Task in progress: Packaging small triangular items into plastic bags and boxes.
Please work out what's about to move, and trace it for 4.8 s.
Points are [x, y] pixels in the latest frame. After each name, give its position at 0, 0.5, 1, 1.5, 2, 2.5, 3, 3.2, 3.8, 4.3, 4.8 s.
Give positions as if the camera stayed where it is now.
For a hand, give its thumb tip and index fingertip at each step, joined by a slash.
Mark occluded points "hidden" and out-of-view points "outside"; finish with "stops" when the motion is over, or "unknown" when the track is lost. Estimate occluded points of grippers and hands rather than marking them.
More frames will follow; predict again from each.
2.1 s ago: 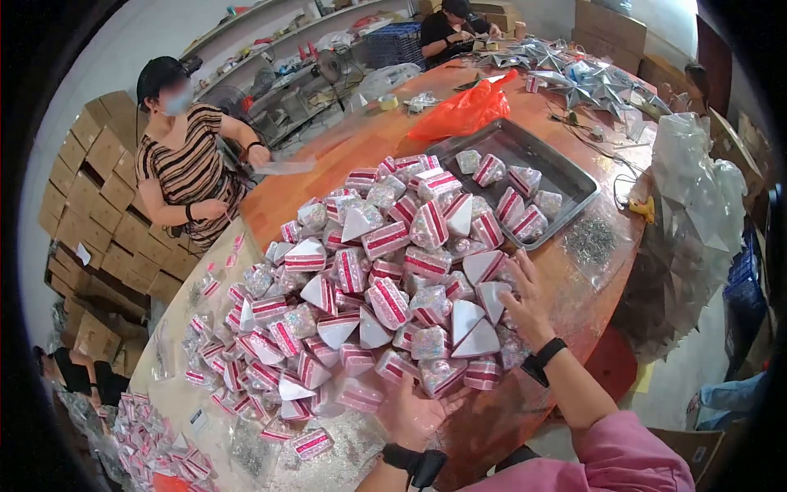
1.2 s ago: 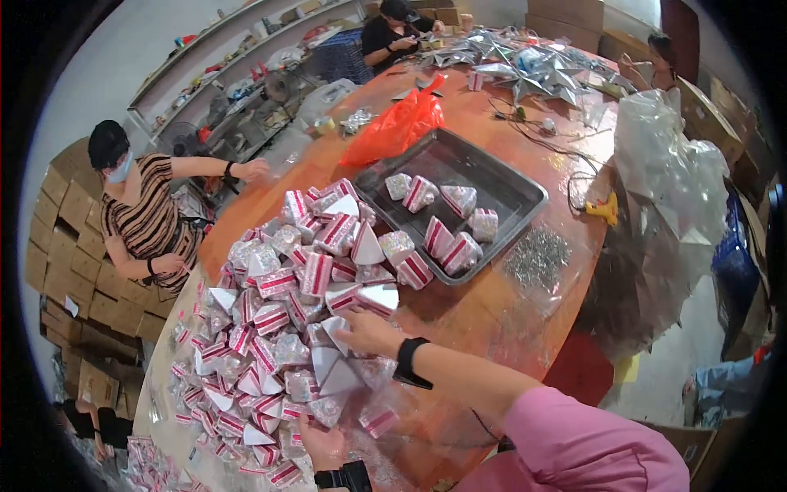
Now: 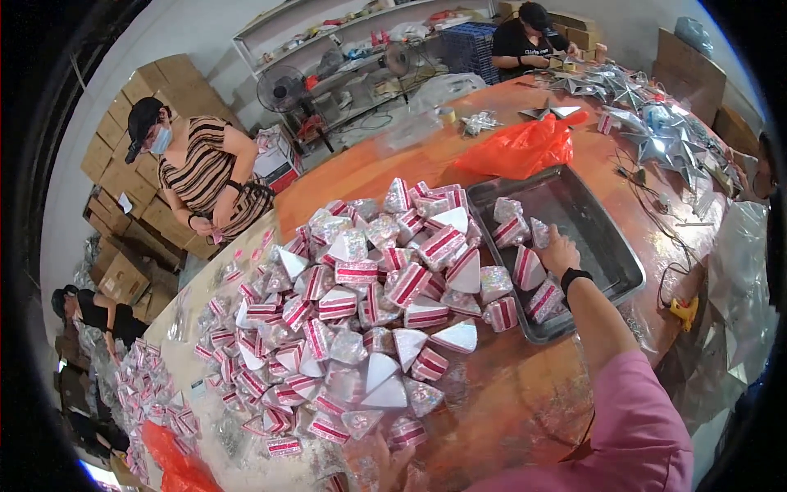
pile of pink-striped cake slice ornaments: [357, 307] [357, 307] [357, 307] [357, 307] [357, 307] [357, 307] [357, 307] [357, 307] [357, 307] [340, 317] [334, 303]
glittery cake slice ornament: [540, 234] [508, 248] [501, 249] [478, 238] [502, 239] hidden hidden hidden hidden hidden hidden
glittery cake slice ornament: [528, 267] [528, 267] [521, 274] [491, 283] hidden hidden hidden hidden hidden hidden hidden
glittery cake slice ornament: [546, 300] [546, 300] [532, 315] hidden hidden hidden hidden hidden hidden hidden hidden
left hand: [399, 448]/[375, 435] [396, 448]/[372, 430] [407, 445]/[383, 428] [410, 435]/[389, 415] unknown
right hand: [532, 251]/[554, 234] [503, 232]/[508, 195] [522, 281]/[528, 256] [496, 235]/[482, 236] [498, 249]/[513, 233] [497, 214]/[515, 184] [504, 212]/[512, 197] [510, 216]/[518, 199] [489, 277]/[496, 251] [441, 282]/[452, 239] [407, 252]/[413, 212]

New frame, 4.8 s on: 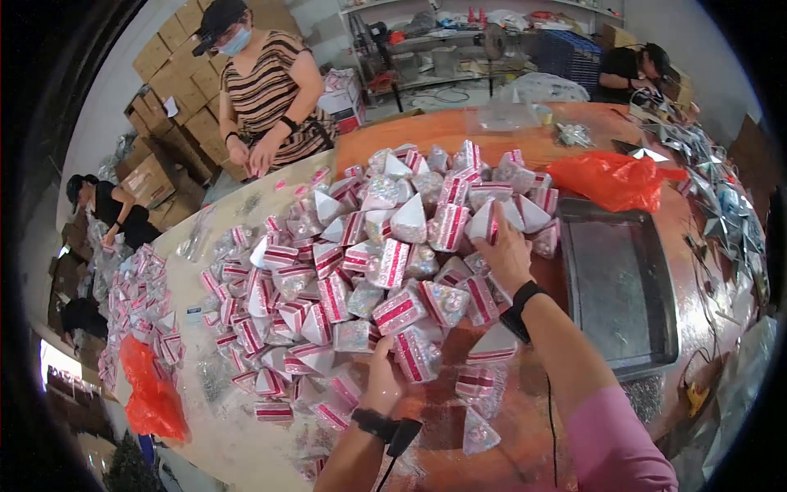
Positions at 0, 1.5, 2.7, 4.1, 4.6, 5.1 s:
pile of pink-striped cake slice ornaments: [375, 271] [354, 275] [330, 255] [328, 244] [324, 254] [323, 252]
left hand: [390, 336]/[401, 332] [330, 434]/[295, 422] [301, 327]/[275, 317] [261, 449]/[241, 439] [258, 447]/[239, 438] [276, 458]/[250, 444]
right hand: [480, 244]/[500, 204] [399, 431]/[386, 394] [357, 331]/[348, 289] [266, 248]/[274, 202] [253, 262]/[267, 210] [268, 330]/[276, 267]

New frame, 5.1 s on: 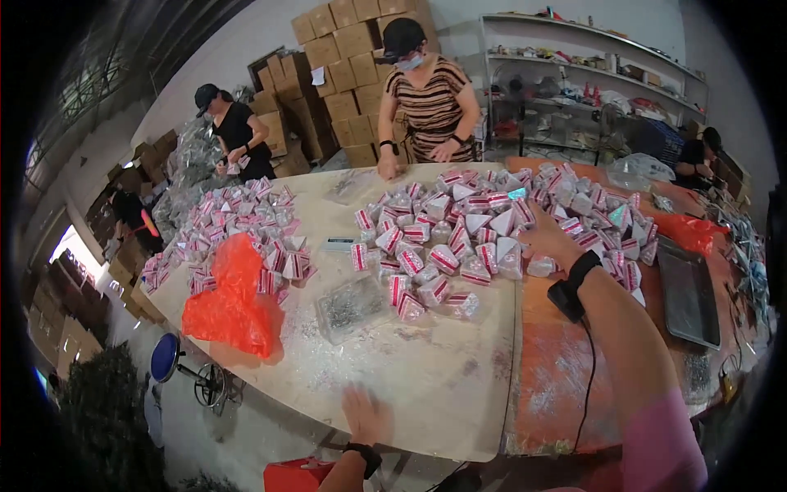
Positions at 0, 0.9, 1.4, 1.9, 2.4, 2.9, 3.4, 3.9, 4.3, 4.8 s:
clear plastic tray of metal pins: [352, 307] [352, 307] [352, 307] [353, 312] [355, 307] [371, 338] [369, 344] [361, 342] [363, 335] [361, 336]
left hand: [385, 405]/[358, 385] [396, 423]/[372, 392] [339, 400]/[342, 390] [326, 338]/[317, 325] [329, 320]/[321, 307] [333, 338]/[336, 336] [338, 356]/[330, 337] stops
right hand: [520, 236]/[530, 201] [474, 233]/[493, 203] [444, 239]/[469, 217] [544, 423]/[549, 416] [451, 356]/[465, 343] [436, 186]/[439, 185] [462, 206]/[476, 200] [459, 210]/[476, 203] [448, 208]/[470, 203] [432, 221]/[441, 218]

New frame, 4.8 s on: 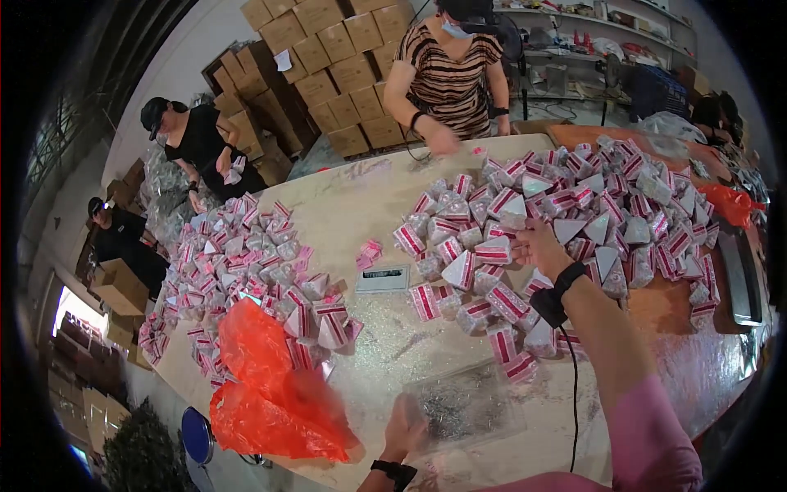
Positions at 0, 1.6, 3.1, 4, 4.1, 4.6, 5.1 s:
left hand: [425, 420]/[401, 396] [421, 418]/[396, 397] [425, 417]/[402, 392] [430, 430]/[418, 394] [431, 432]/[421, 396] [421, 455]/[422, 429] [355, 487]/[362, 485]
right hand: [516, 234]/[519, 224] [515, 282]/[513, 271] [507, 304]/[513, 301] [474, 427]/[474, 411] [471, 434]/[473, 416] [482, 421]/[489, 415] [480, 407]/[483, 406]

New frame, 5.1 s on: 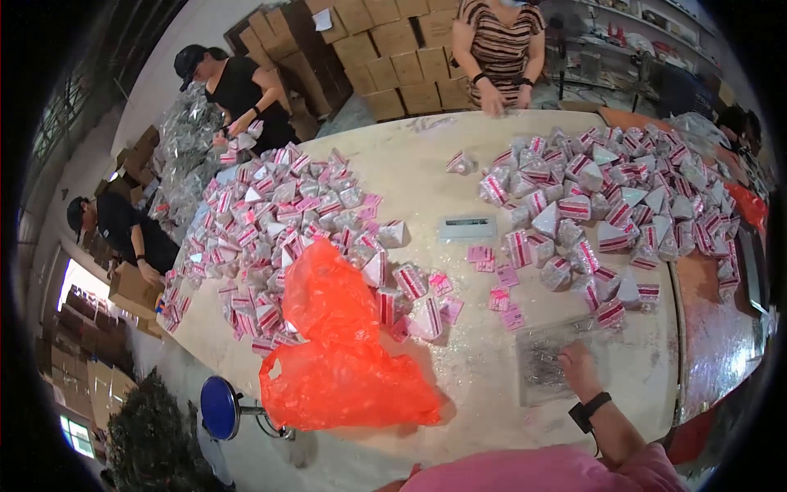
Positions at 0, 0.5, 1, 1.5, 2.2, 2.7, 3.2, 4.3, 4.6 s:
small pink birthday tag: [478, 256] [478, 256] [478, 256] [478, 256] [478, 256] [478, 256] [479, 255] [535, 343] [543, 369]
red plastic bag: [338, 347] [338, 347] [338, 347] [328, 339] [318, 336] [306, 336] [322, 348] stops
left hand: [422, 457]/[427, 455] [390, 471]/[391, 468] [467, 367]/[462, 352] [441, 317]/[426, 311] [440, 296]/[436, 277] [410, 290]/[402, 273] [465, 267]/[459, 242] [519, 354]/[518, 321] [531, 386]/[528, 348]
right hand: [563, 358]/[565, 357] [572, 347]/[571, 348] [577, 351]/[576, 346] [574, 365]/[573, 366] [571, 363]/[570, 365] [576, 361]/[575, 364] [580, 364]/[580, 366] [554, 353]/[556, 352] [558, 356]/[558, 357]

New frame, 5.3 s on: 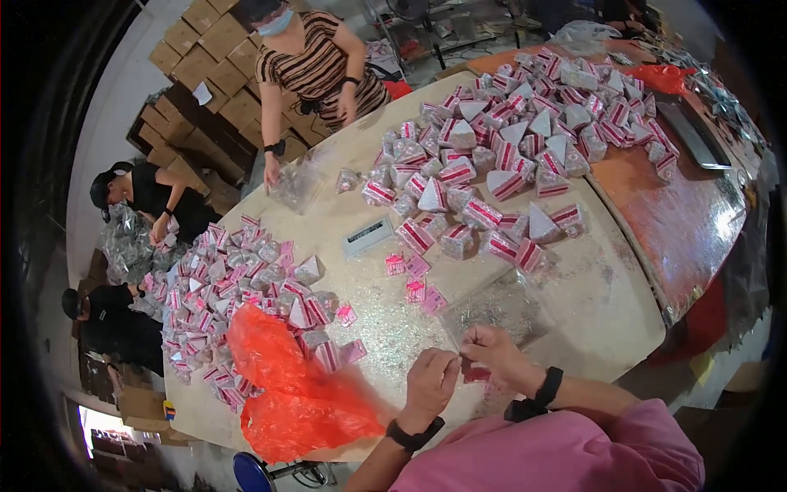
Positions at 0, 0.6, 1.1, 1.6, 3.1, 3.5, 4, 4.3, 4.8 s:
small pink birthday tag: [475, 370] [488, 387] [492, 393] hidden hidden hidden hidden hidden hidden
glittery cake slice ornament: [457, 241] [457, 241] [457, 241] [457, 241] [427, 305] [422, 337] stops
left hand: [456, 360]/[453, 358] [456, 377]/[454, 347] [458, 385]/[455, 382] [455, 376]/[455, 385] [431, 326]/[425, 305] [443, 356]/[416, 330] [445, 358]/[415, 332] [446, 355]/[413, 330] [447, 352]/[404, 331]
right hand: [463, 348]/[466, 350] [461, 371]/[462, 373] [464, 382]/[464, 382] [469, 381]/[471, 375] [492, 333]/[486, 335] [458, 362]/[454, 350] [457, 363]/[456, 358] [456, 361]/[454, 355] [458, 358]/[461, 355]

